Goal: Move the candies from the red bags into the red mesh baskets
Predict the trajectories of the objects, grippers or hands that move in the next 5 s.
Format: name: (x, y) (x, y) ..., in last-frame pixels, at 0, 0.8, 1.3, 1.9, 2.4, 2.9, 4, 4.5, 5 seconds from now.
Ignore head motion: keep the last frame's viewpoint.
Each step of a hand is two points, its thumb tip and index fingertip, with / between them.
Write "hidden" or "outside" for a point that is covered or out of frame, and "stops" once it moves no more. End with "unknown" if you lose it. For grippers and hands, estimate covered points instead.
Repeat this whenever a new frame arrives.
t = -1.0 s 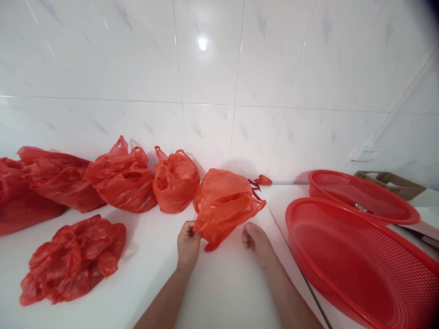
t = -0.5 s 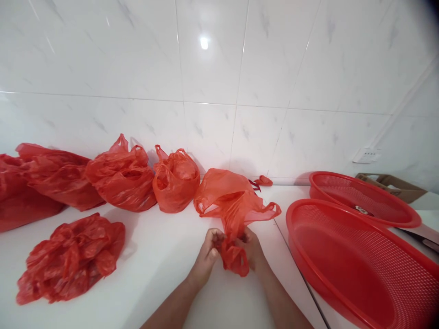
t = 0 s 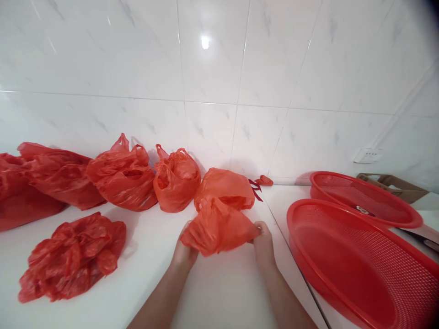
red plastic bag: (218, 228) (225, 244) (221, 245) (219, 234) (225, 240) (216, 237) (218, 248) stops
right hand: (248, 232)/(252, 230) (250, 227)/(255, 228) (249, 234)/(248, 229) (239, 244)/(244, 227) (236, 244)/(227, 238) (236, 246)/(229, 236) unknown

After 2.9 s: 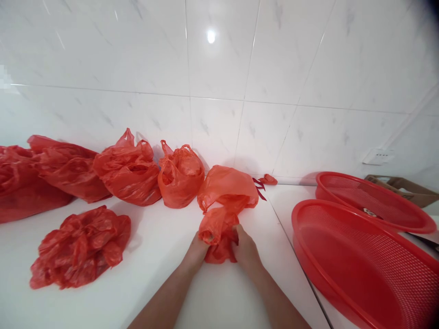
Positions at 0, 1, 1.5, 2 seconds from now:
red plastic bag: (219, 234) (222, 245) stops
left hand: (216, 232)/(217, 226) (195, 226)/(191, 234) (233, 318)/(236, 304) (206, 255)/(213, 229)

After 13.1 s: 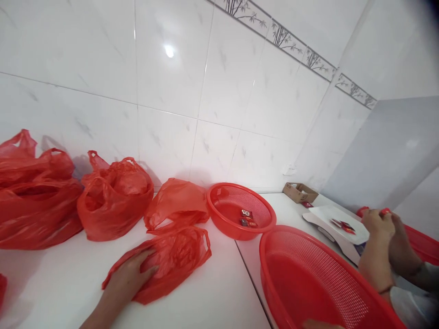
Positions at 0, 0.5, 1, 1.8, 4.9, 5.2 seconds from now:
red plastic bag: (167, 262) (166, 266) (165, 264) (167, 265) (171, 284) (168, 286)
red mesh basket: hidden hidden (317, 205) hidden (285, 204) (285, 204)
handful of wrapped candies: (247, 218) (247, 218) (247, 218) (247, 218) (250, 224) (182, 266)
left hand: (152, 264)/(152, 250) (152, 266)/(151, 253) (153, 266)/(151, 252) (152, 268)/(152, 252) (132, 276)/(132, 256) (129, 278)/(131, 257)

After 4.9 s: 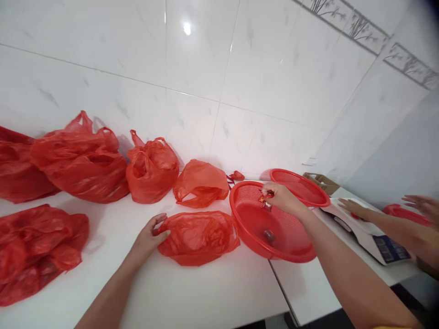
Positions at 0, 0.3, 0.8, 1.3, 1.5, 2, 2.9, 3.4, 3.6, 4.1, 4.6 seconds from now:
red plastic bag: (198, 238) (196, 239) (196, 237) (198, 238) (198, 238) (197, 239) (212, 228) (230, 246) (234, 242) (226, 244) (211, 221)
handful of wrapped candies: (265, 201) (206, 226) (191, 233) (191, 233) (191, 233) (191, 233) hidden hidden hidden hidden hidden
dark red wrapped candy: (269, 236) (269, 236) (269, 236) (250, 210) (243, 200) (204, 243) hidden hidden hidden hidden hidden
left hand: (170, 227)/(167, 215) (169, 227)/(167, 215) (170, 228)/(169, 215) (170, 229)/(169, 217) (169, 229)/(169, 218) (168, 231)/(169, 219) (169, 190)/(165, 198) (161, 194)/(160, 188) (167, 237)/(163, 207) (219, 243)/(219, 222) (185, 207)/(192, 205)
right hand: (268, 199)/(267, 199) (212, 225)/(204, 227) (254, 210)/(257, 212) unknown

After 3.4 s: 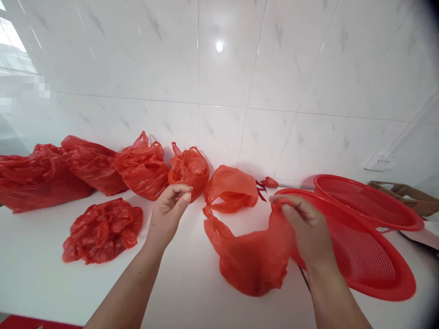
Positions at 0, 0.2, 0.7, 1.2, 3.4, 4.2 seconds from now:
red plastic bag: (252, 258) (259, 255) (251, 255) (234, 227) (234, 248) (232, 256)
left hand: (189, 196)/(189, 191) (194, 236)/(193, 208) (243, 252)/(245, 230) (211, 210)/(218, 209) (225, 223)/(222, 232) (220, 217)/(227, 227)
right hand: (285, 206)/(279, 200) (283, 257)/(300, 220) (255, 247)/(262, 222) (258, 231)/(248, 206) (243, 223)/(237, 219) (251, 217)/(240, 232)

